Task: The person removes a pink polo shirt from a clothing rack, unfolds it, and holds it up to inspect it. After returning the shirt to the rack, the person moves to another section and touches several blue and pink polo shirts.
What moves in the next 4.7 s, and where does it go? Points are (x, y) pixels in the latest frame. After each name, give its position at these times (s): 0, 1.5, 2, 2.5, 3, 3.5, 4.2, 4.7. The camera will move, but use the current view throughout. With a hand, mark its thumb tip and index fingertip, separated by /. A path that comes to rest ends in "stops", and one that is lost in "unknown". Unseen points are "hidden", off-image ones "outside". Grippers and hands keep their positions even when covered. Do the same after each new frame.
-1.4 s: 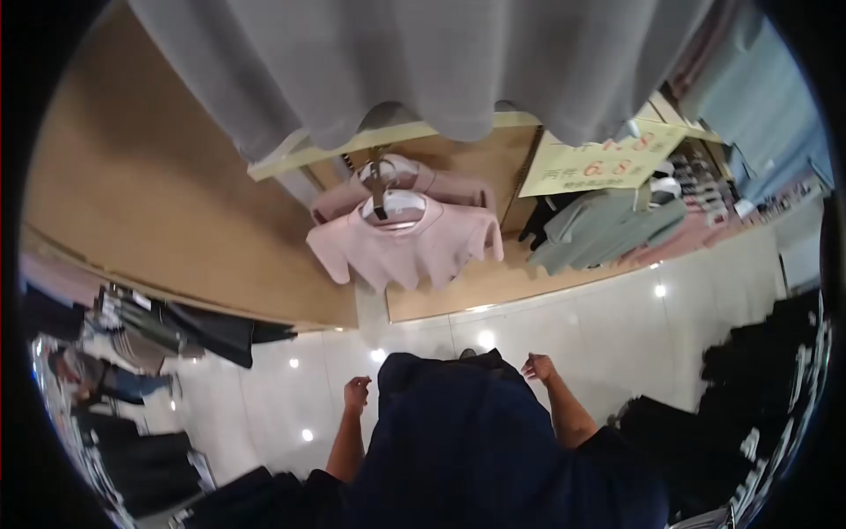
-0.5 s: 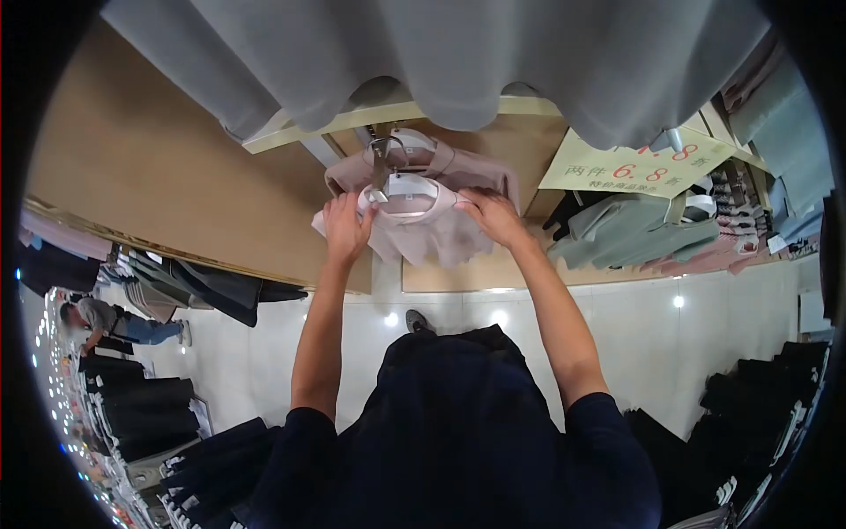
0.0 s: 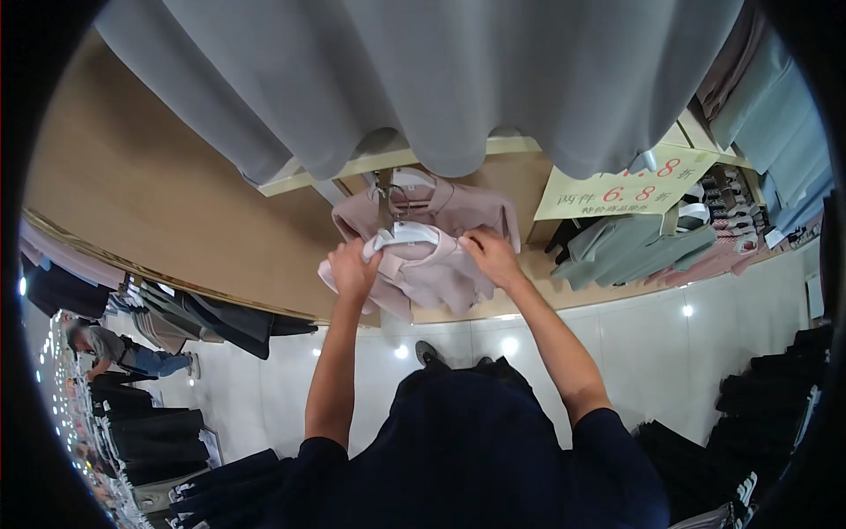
pink polo shirt on white hanger: (416, 275) (554, 400) (498, 373) (373, 358) (392, 408) (416, 421) (426, 423) (425, 432)
pink polo shirt on white hanger: (449, 212) (458, 256) (423, 260) stops
left hand: (382, 251)/(368, 249) (401, 237)/(385, 236) (354, 353)/(353, 346) (278, 404)/(266, 394) (281, 413)/(276, 402) (300, 428)/(295, 419) (314, 444)/(308, 437) (316, 450)/(310, 442)
right hand: (464, 245)/(466, 236) (542, 416)/(550, 418) (501, 398)/(511, 395) (376, 419)/(391, 410) (375, 447)/(400, 447) (417, 468)/(431, 448) (440, 476)/(453, 463) (438, 485)/(444, 457)

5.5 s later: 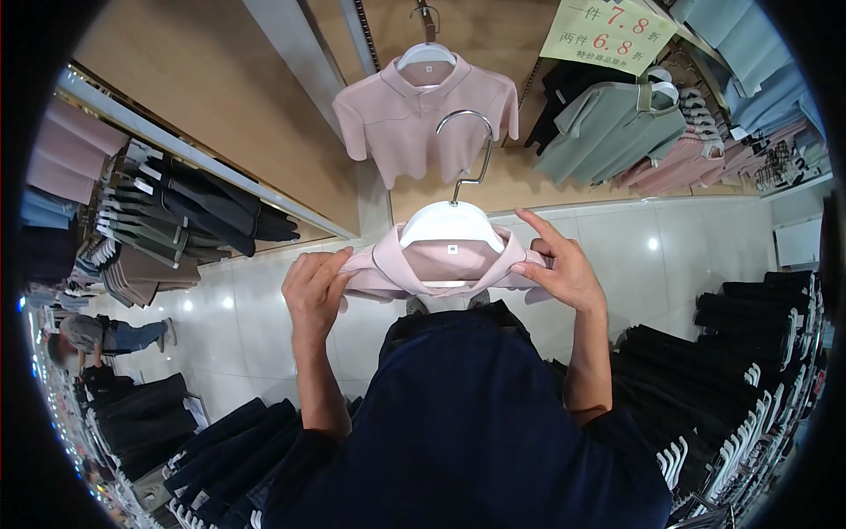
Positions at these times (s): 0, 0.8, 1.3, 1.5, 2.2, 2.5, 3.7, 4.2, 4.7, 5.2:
pink polo shirt on white hanger: (447, 286) (448, 278) (447, 274) (447, 273) (448, 270) (447, 270) (446, 275) (446, 278) (447, 272) (445, 224)
left hand: (350, 272)/(347, 250) (349, 265)/(349, 243) (350, 260)/(349, 238) (350, 259)/(350, 237) (352, 258)/(351, 236) (351, 259)/(351, 236) (352, 263)/(350, 240) (352, 262)/(351, 240) (355, 255)/(352, 235) (312, 219)/(305, 201)
right hand: (514, 272)/(522, 211) (515, 263)/(525, 231) (512, 256)/(528, 240) (511, 255)/(521, 219) (513, 257)/(521, 218) (511, 257)/(517, 218) (510, 259)/(529, 246) (509, 259)/(535, 250) (510, 256)/(525, 245) (578, 201)/(565, 195)

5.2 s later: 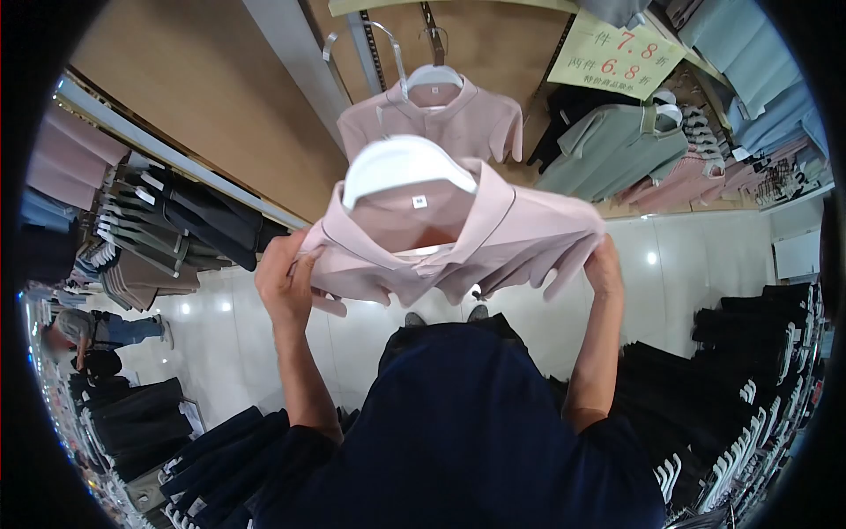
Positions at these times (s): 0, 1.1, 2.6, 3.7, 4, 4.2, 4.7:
pink polo shirt on white hanger: (449, 258) (388, 115) (367, 138) (472, 102) (469, 99) (463, 99) (457, 119)
left hand: (317, 250)/(310, 232) (179, 154)/(168, 145) (172, 157)/(166, 147) (292, 66)/(275, 59) (290, 66)/(276, 59) (287, 70)/(271, 63) (285, 95)/(271, 86)
right hand: (581, 233)/(568, 226) (538, 230)/(529, 231) (548, 258)/(536, 256) (582, 230)/(569, 230) (580, 226)/(566, 227) (575, 226)/(562, 226) (566, 237)/(556, 241)

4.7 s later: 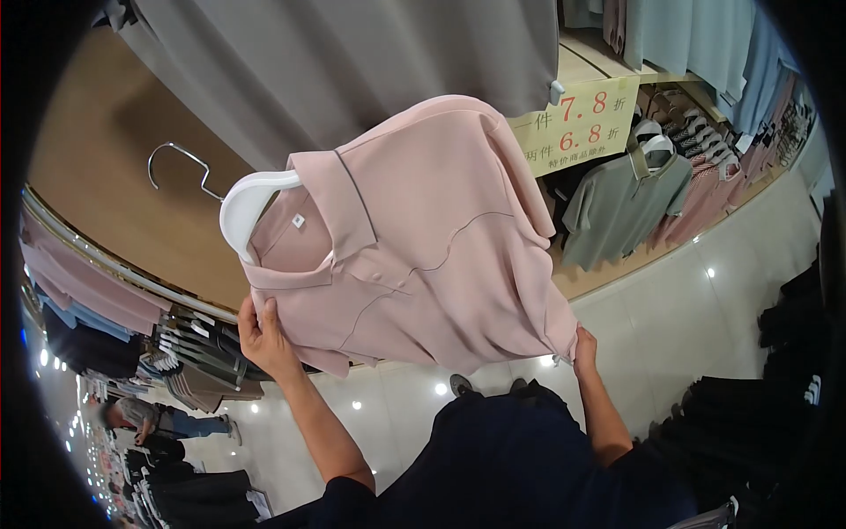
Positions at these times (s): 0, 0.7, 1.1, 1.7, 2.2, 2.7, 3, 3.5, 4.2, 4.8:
pink polo shirt on white hanger: (426, 264) (444, 269) (449, 271) (447, 270) (447, 269) (454, 268) (458, 285) (471, 286) (421, 350) (440, 319)
left hand: (268, 301)/(258, 292) (286, 308)/(274, 300) (290, 305)/(278, 297) (291, 303)/(279, 297) (292, 303)/(280, 297) (304, 297)/(290, 286) (316, 317)/(307, 307) (311, 354)/(314, 347) (366, 368)/(351, 349) (368, 321)/(359, 311)
right hand: (580, 324)/(570, 331) (584, 326)/(573, 332) (586, 330)/(575, 334) (586, 328)/(575, 331) (585, 326)/(576, 335) (588, 325)/(576, 328) (646, 279)/(631, 280) (678, 207)/(665, 212) (526, 298)/(522, 271) (497, 280)/(515, 272)

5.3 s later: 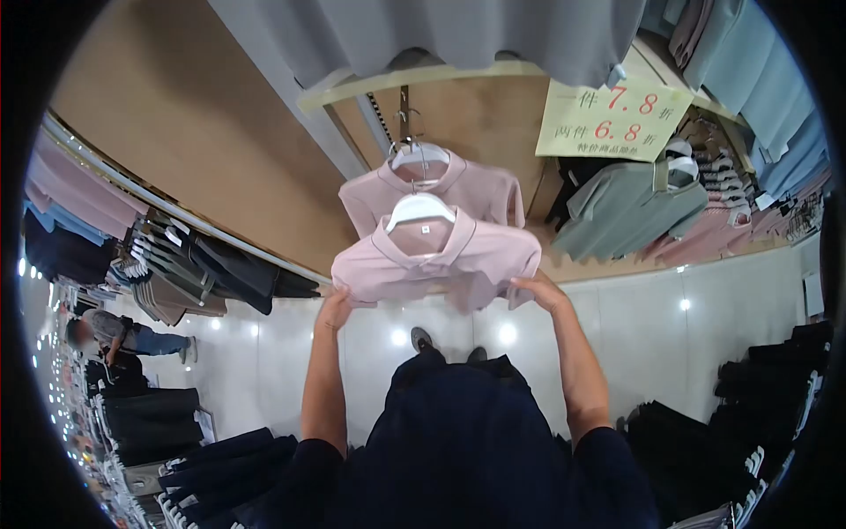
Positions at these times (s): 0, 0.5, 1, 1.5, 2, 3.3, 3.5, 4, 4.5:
pink polo shirt on white hanger: (434, 264) (438, 296) (414, 310) (411, 307) (426, 316) (426, 337) (435, 341) (441, 338) (453, 371)
left hand: (353, 288)/(355, 270) (409, 328)/(416, 318) (416, 360)/(418, 337) (408, 346)/(416, 336) (419, 394)/(424, 381) (358, 384)/(363, 383) (370, 416)/(372, 405) (355, 409)/(357, 408) (360, 440)/(360, 440)
right hand: (511, 280)/(507, 270) (472, 338)/(475, 328) (410, 365)/(416, 351) (395, 389)/(402, 372) (427, 385)/(437, 371) (470, 445)/(481, 434) (474, 468)/(489, 465) (508, 437)/(510, 434) (525, 464)/(528, 456)

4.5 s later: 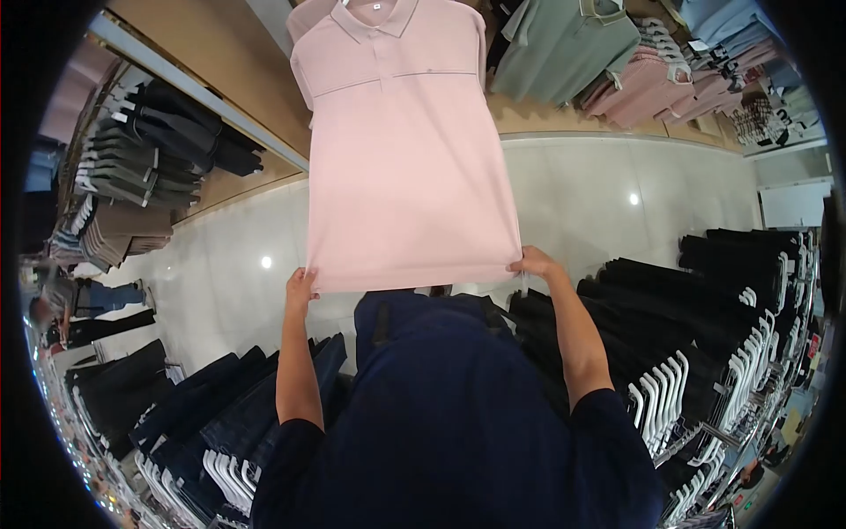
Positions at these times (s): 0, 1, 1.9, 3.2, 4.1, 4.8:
left hand: (315, 268)/(315, 271) (351, 294)/(348, 289) (351, 293)/(353, 294) stops
right hand: (508, 266)/(509, 259) (515, 266)/(513, 261) (503, 266)/(502, 261) (497, 269)/(495, 268) stops

